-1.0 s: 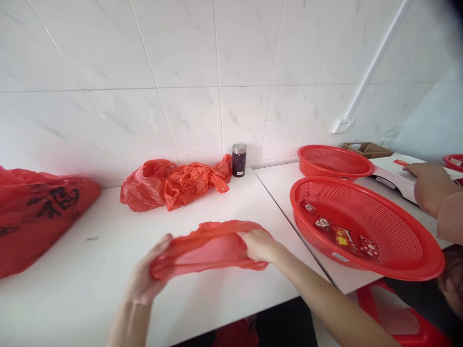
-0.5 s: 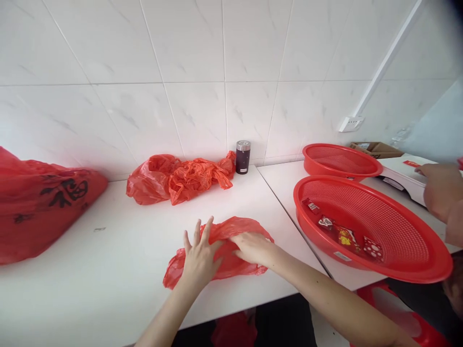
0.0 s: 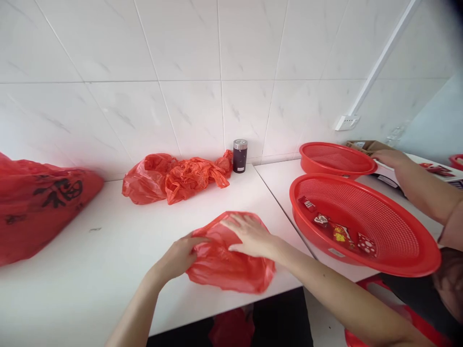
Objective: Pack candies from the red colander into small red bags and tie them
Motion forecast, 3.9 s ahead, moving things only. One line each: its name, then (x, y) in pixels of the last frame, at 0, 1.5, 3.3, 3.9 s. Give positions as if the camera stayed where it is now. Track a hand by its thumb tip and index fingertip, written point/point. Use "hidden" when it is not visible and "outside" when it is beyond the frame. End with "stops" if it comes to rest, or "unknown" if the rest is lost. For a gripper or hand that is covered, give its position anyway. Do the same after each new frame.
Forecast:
small red plastic bag: (230, 258) (237, 259) hidden (245, 248)
handful of red and yellow candies: (340, 233) (273, 206) (249, 243) (249, 243)
handful of red wrapped candies: (314, 212) (314, 212) (267, 182) (229, 238)
left hand: (191, 253)/(211, 239) (200, 269)/(199, 244) unknown
right hand: (235, 248)/(223, 225) (278, 223)/(264, 204) (267, 191)/(259, 188) (253, 213)/(245, 205)

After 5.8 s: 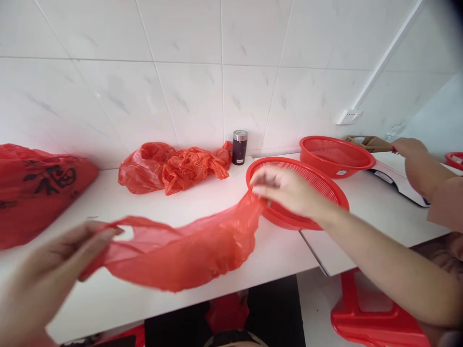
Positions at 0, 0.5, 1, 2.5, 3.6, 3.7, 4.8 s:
small red plastic bag: (190, 253) (197, 224) (185, 231) (190, 221) (204, 225) (203, 224) (186, 206)
right hand: (250, 194)/(249, 193) (243, 152)/(238, 149) (174, 148)/(168, 147) (205, 190)/(207, 193) (217, 198)/(221, 199) (218, 196)/(222, 199) (230, 191)/(231, 185)

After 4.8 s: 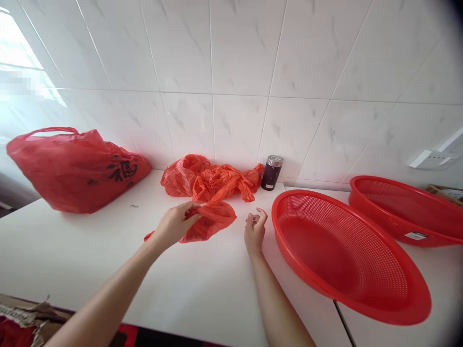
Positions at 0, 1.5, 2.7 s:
small red plastic bag: (206, 221) (142, 189) (142, 189)
bunch of crumpled red bags: (223, 183) (223, 183) (235, 190)
left hand: (196, 211)/(199, 205) (212, 222)/(216, 210) (232, 186)/(232, 182)
right hand: (253, 216)/(256, 211) (241, 202)/(240, 196) (271, 258)/(276, 273)

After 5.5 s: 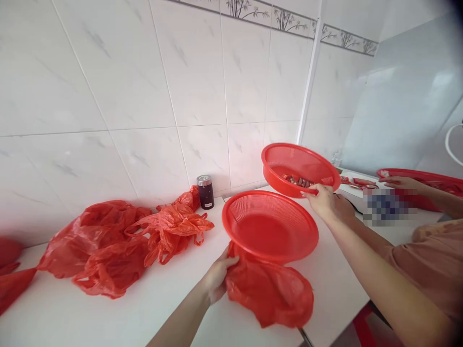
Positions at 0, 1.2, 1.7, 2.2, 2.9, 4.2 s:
small red plastic bag: (269, 291) hidden hidden outside outside outside
red plastic colander: (270, 226) (283, 217) stops
red plastic colander: (300, 171) (227, 281) stops
handful of mixed wrapped candies: (297, 180) (256, 273) (267, 259) (245, 237) outside outside
dark red wrapped candy: hidden hidden (273, 278) (273, 278) (273, 278) (237, 258)
right hand: (304, 192)/(307, 191) (246, 290)/(242, 258) (260, 270)/(255, 247) (234, 234)/(238, 225) outside (245, 261)/(242, 259)

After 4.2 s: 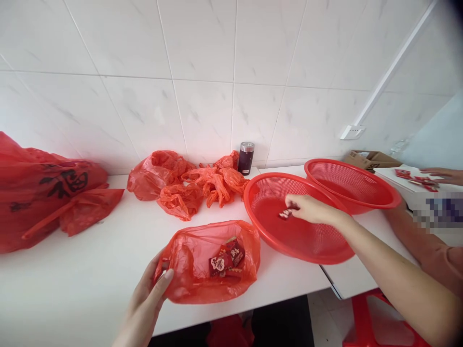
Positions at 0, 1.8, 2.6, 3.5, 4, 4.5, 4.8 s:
small red plastic bag: (211, 260) (220, 247) (199, 240) (187, 252) (218, 260) (205, 261) (190, 249)
handful of mixed wrapped candies: (226, 259) (220, 250) hidden hidden hidden hidden hidden
left hand: (173, 262)/(170, 244) (109, 274)/(124, 256) (156, 190)/(175, 175) (202, 205)/(206, 222) (185, 236)/(204, 222) (171, 271)/(181, 257) (167, 263)/(173, 249)
right hand: (292, 217)/(290, 215) (266, 175)/(267, 173) (253, 176)/(246, 172) (208, 237)/(209, 236) (209, 215)/(196, 212) (221, 210)/(224, 217) (212, 219)/(213, 220)

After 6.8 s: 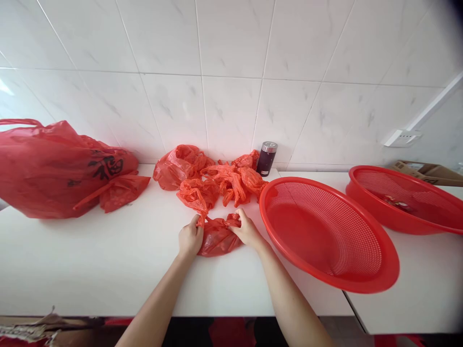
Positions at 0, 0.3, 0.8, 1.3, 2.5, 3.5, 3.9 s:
small red plastic bag: (218, 237) (219, 235) (220, 232) (212, 235) (195, 232) (127, 205) hidden
left hand: (199, 223)/(203, 224) (200, 219)/(201, 228) (203, 224)/(203, 229) (187, 222)/(190, 230) (184, 219)/(187, 222) (126, 183)/(117, 188) unknown
right hand: (230, 225)/(234, 219) (235, 223)/(240, 218) (233, 222)/(235, 219) (235, 214)/(245, 222) (243, 208)/(244, 206) (230, 216)/(232, 215) (228, 216)/(230, 216)

